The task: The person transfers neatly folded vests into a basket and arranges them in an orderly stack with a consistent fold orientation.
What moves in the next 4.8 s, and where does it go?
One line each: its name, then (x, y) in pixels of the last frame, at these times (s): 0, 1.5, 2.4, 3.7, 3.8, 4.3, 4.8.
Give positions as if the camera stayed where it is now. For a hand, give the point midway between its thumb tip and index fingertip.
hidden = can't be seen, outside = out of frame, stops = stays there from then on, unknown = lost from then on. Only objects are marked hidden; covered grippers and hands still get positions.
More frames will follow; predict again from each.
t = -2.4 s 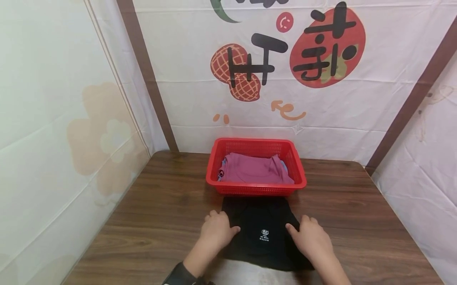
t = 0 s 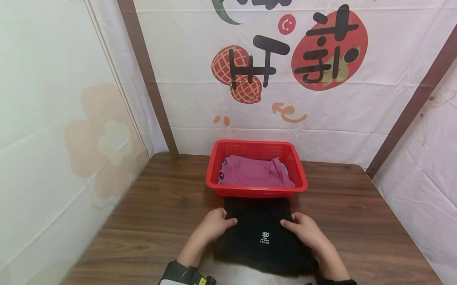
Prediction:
folded black vest with white logo: (260, 234) (262, 230) (262, 228) (261, 219) (261, 218) (260, 213) (261, 203)
left hand: (222, 221) (218, 217) (221, 214) (218, 203) (218, 202) (217, 196) (218, 190)
right hand: (274, 222) (279, 218) (281, 216) (281, 207) (281, 206) (281, 202) (281, 194)

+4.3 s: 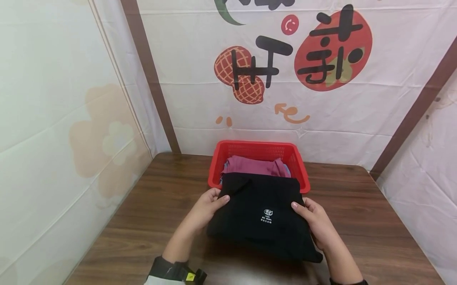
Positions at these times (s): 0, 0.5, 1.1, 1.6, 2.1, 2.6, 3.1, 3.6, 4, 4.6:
folded black vest with white logo: (261, 214) (263, 205) (264, 195) (264, 188) (263, 181) (262, 174) (261, 168) (260, 163) stops
left hand: (219, 197) (219, 191) (222, 182) (222, 176) (221, 170) (221, 165) (220, 160) (221, 156) stops
right hand: (283, 203) (283, 195) (284, 186) (283, 179) (281, 172) (279, 165) (276, 160) (276, 157) (275, 155) (272, 154)

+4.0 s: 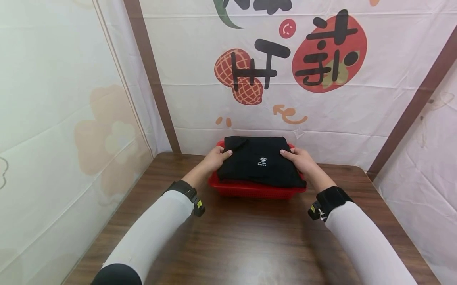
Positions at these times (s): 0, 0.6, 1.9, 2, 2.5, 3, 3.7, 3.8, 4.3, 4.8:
right hand: (273, 155) (270, 154) (269, 156) (269, 156) (270, 157) (268, 158) (268, 160) (268, 161) stops

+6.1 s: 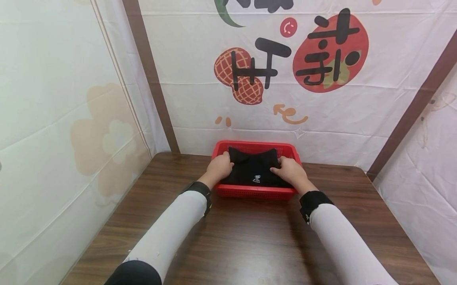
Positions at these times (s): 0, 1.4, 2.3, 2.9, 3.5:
left hand: (221, 159) (220, 160) (219, 161) (222, 163) (227, 165)

